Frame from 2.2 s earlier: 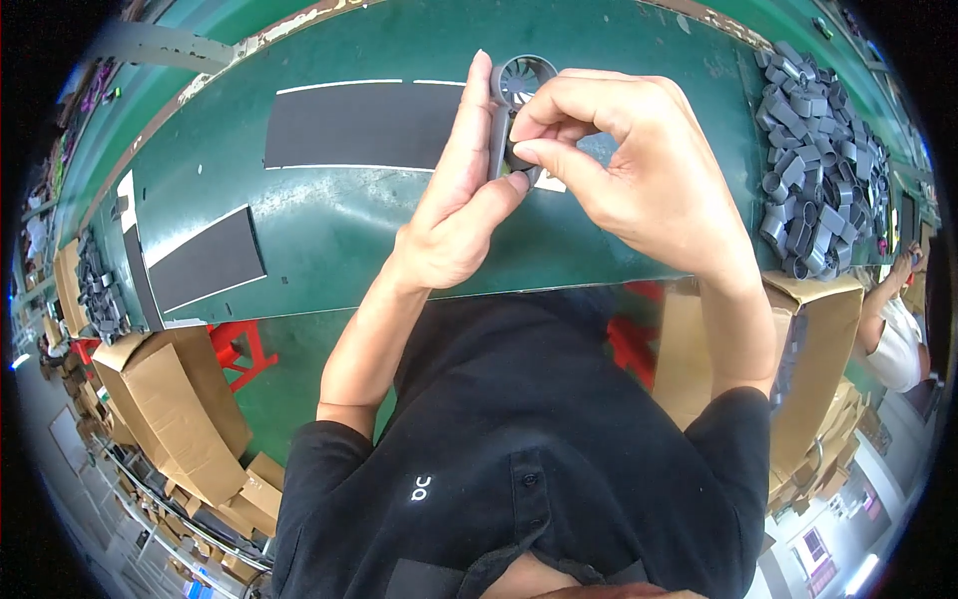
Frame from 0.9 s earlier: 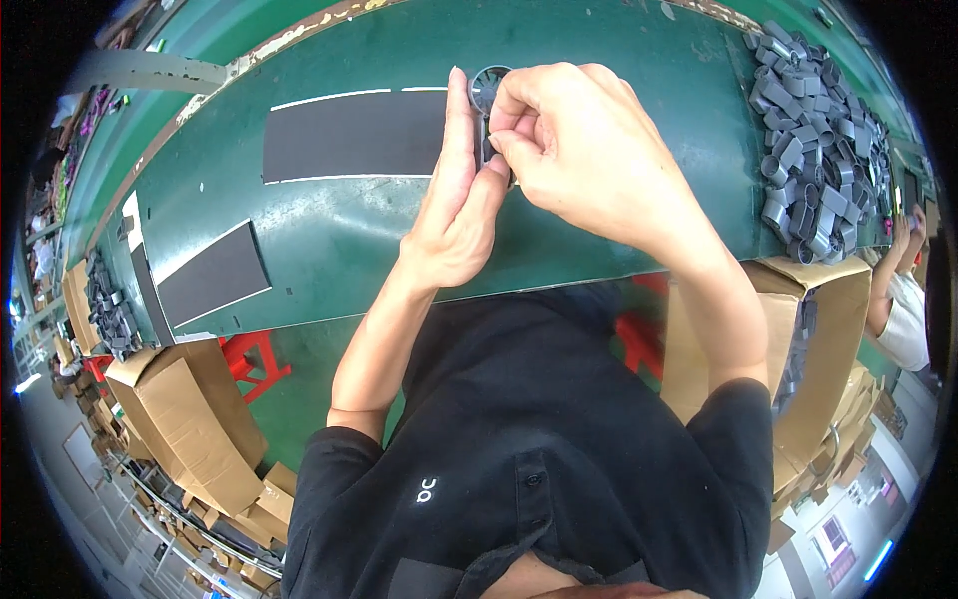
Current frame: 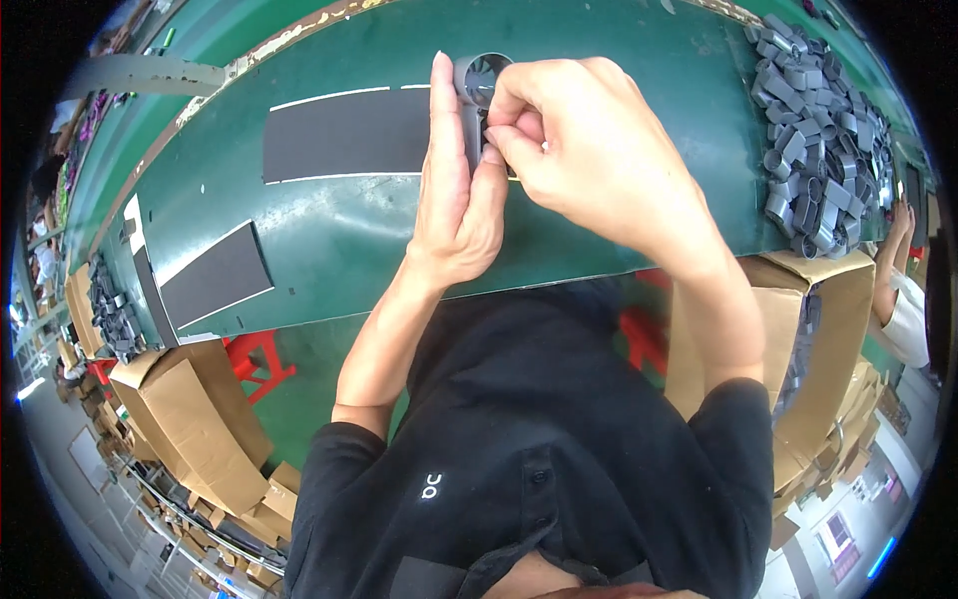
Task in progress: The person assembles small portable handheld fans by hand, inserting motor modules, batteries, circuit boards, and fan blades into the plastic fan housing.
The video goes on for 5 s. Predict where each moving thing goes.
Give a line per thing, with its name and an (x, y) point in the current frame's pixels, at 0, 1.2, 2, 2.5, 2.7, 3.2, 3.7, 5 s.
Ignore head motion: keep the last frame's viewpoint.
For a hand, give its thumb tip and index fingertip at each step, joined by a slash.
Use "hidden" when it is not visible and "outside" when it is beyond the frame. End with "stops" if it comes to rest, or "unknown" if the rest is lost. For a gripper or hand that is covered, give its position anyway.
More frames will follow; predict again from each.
grey plastic fan housing: (477, 109) (501, 106) (486, 111) (485, 110) (496, 110) (493, 111) (513, 116) (551, 174)
small black foam pad: (486, 138) (513, 131) (501, 135) hidden hidden hidden hidden hidden
magenta fan cover with motor and battery: hidden (543, 107) (529, 122) (547, 116) (536, 108) (531, 106) (548, 120) (566, 190)
left hand: (491, 149)/(440, 63) (507, 149)/(478, 56) (471, 166)/(472, 67) (481, 134)/(461, 68) (489, 130)/(484, 75) (519, 144)/(486, 70) (528, 146)/(502, 69) (570, 206)/(556, 168)
right hand: (509, 129)/(520, 123) (508, 127)/(518, 55) (600, 93)/(571, 78) (587, 106)/(573, 82) (566, 137)/(565, 63) (550, 127)/(548, 66) (540, 102)/(539, 65) (512, 88)/(547, 120)

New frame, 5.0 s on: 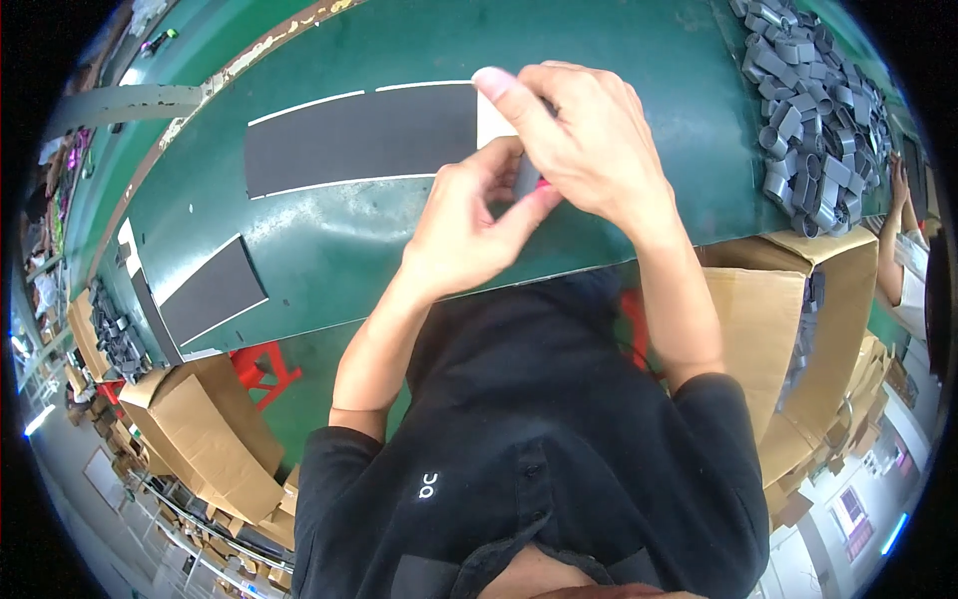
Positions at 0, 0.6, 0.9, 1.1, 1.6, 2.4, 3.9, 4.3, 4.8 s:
grey plastic fan housing: (528, 165) (437, 74) outside outside outside hidden hidden hidden hidden
magenta fan cover with motor and battery: (543, 183) (409, 80) outside outside outside hidden hidden hidden hidden
grey plastic fan housing: hidden hidden hidden hidden hidden (696, 23) (416, 29) (432, 60) (427, 53)
magenta fan cover with motor and battery: hidden hidden (181, 10) (181, 10) (181, 10) (181, 10) (181, 10) (181, 10) outside
left hand: (558, 194)/(542, 155) (425, 125)/(467, 92) outside outside outside (685, 42)/(661, 28) (421, 49)/(390, 39) outside outside
right hand: (485, 76)/(528, 106) (580, 10)/(565, 38) (565, 2)/(596, 19) (547, 7)/(569, 17) (517, 0)/(546, 13) outside (496, 4)/outside (434, 64)/(441, 32) (421, 49)/(427, 20)

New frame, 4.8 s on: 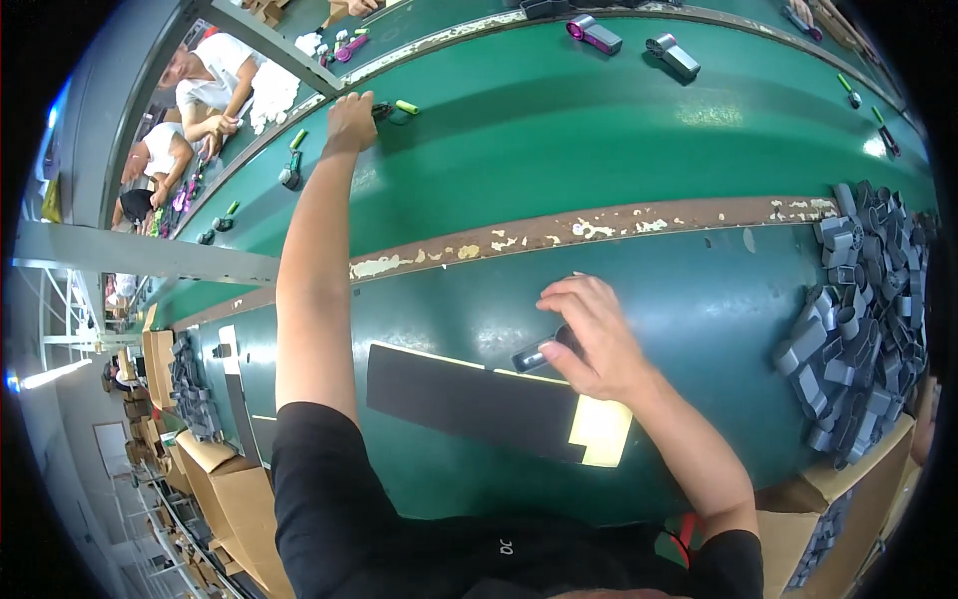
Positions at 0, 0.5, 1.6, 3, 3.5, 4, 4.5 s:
grey plastic fan housing: (545, 352) (555, 344) (552, 351) (582, 417) (619, 442) (620, 432) (601, 426)
magenta fan cover with motor and battery: (382, 111) (461, 201) (688, 406) (671, 512) (658, 505) (648, 504) (641, 494)
left hand: (369, 122)/(371, 94) (438, 189)/(453, 184) (545, 354)/(552, 328) (609, 471)/(599, 386) (594, 456)/(641, 406) (610, 461)/(619, 374) (600, 445)/(593, 373)
right hand: (540, 349)/(549, 309) (551, 316)/(562, 289) (701, 367)/(668, 366) (709, 459)/(678, 442) (681, 472)/(663, 447) (667, 471)/(654, 442) (653, 469)/(652, 442)

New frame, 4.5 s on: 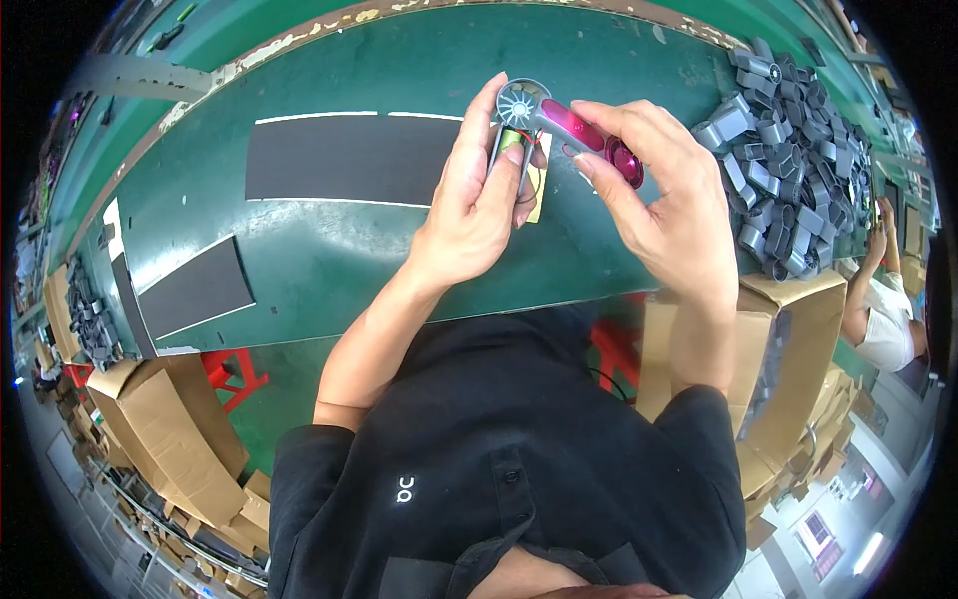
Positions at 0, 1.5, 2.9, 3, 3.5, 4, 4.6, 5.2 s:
grey plastic fan housing: (516, 135) (531, 160) (387, 111) (409, 120) (432, 125) (458, 127) (489, 132) (486, 132)
magenta fan cover with motor and battery: (593, 141) (569, 192) (430, 106) (449, 113) (477, 124) (496, 122) (530, 98) (524, 96)
small black foam pad: hidden hidden (491, 201) (491, 201) (492, 202) (509, 198) (488, 169) (486, 173)
left hand: (519, 152)/(502, 80) (503, 201)/(531, 113) (388, 130)/(389, 76) (408, 138)/(408, 84) (431, 137)/(424, 87) (450, 158)/(429, 96) (471, 181)/(445, 81) (482, 188)/(440, 91)
right hand: (593, 158)/(586, 114) (562, 191)/(545, 158) (491, 208)/(503, 184) (501, 214)/(504, 187) (494, 219)/(505, 193) (518, 205)/(528, 199) (508, 160)/(513, 150) (508, 153)/(509, 151)

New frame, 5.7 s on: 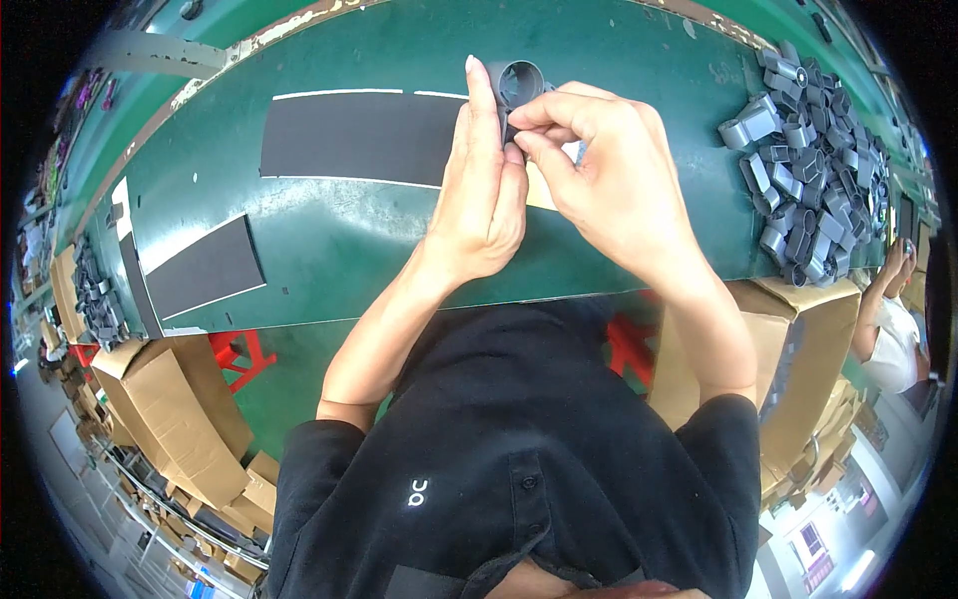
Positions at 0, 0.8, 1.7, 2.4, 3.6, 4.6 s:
grey plastic fan housing: (513, 111) (532, 111) (533, 120) (552, 105) (535, 104) (535, 112)
magenta fan cover with motor and battery: hidden hidden hidden (602, 105) (582, 101) (585, 105)
small black foam pad: (513, 133) (532, 133) hidden (542, 127) (540, 128) (535, 139)
left hand: (506, 148)/(473, 63) (532, 151)/(490, 60) (559, 170)/(495, 84) (525, 166)/(536, 62) (529, 160)/(489, 46) (531, 175)/(498, 50)
right hand: (533, 138)/(528, 124) (552, 139)/(553, 132) (552, 140)/(563, 136) (567, 155)/(633, 66) (561, 150)/(565, 134) (565, 168)/(573, 129)

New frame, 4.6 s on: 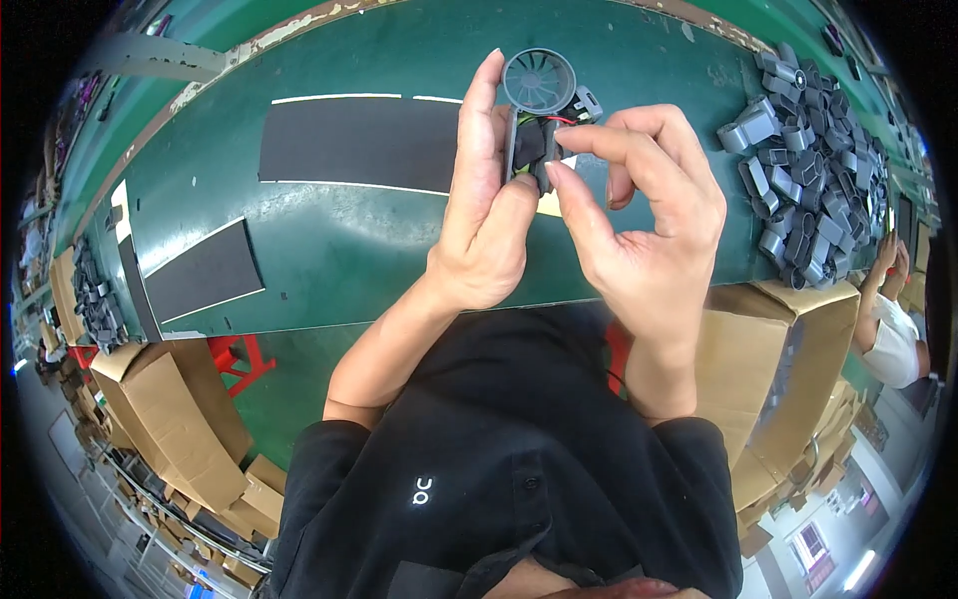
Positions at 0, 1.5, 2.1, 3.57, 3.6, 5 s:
grey plastic fan housing: (534, 117) (570, 142) (547, 151) (552, 154) (552, 154) (584, 197)
magenta fan cover with motor and battery: (584, 109) (595, 163) (585, 183) (596, 165) (596, 165) (596, 222)
small black foam pad: (534, 144) hidden (535, 171) hidden hidden hidden
left hand: (530, 180)/(497, 54) (530, 171)/(544, 78) (515, 210)/(533, 98) (549, 174)/(545, 116) (551, 175)/(546, 116) (600, 235)/(586, 173)
right hand: (564, 173)/(572, 134) (547, 155)/(546, 114) (597, 190)/(615, 76) (593, 183)/(612, 117) (593, 183)/(611, 118) (635, 91)/(604, 142)

